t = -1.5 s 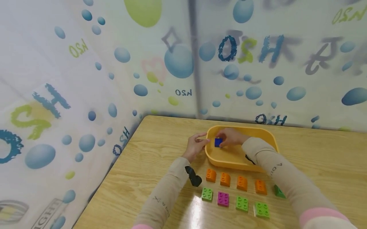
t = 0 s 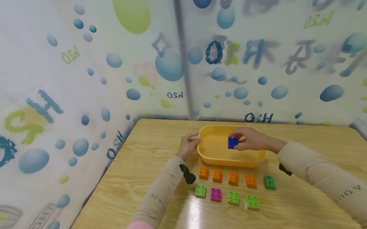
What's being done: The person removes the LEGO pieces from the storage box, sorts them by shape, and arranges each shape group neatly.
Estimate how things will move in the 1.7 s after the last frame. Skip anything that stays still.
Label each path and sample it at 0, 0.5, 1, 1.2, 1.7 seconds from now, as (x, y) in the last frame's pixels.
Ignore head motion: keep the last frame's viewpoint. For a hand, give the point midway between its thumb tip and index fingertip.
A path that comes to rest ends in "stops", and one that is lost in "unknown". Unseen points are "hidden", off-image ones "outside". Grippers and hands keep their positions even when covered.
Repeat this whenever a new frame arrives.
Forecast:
blue square LEGO brick: (233, 143) (251, 165) (270, 187) (273, 196) (273, 204)
right hand: (228, 143) (247, 166) (265, 188) (268, 196) (268, 204)

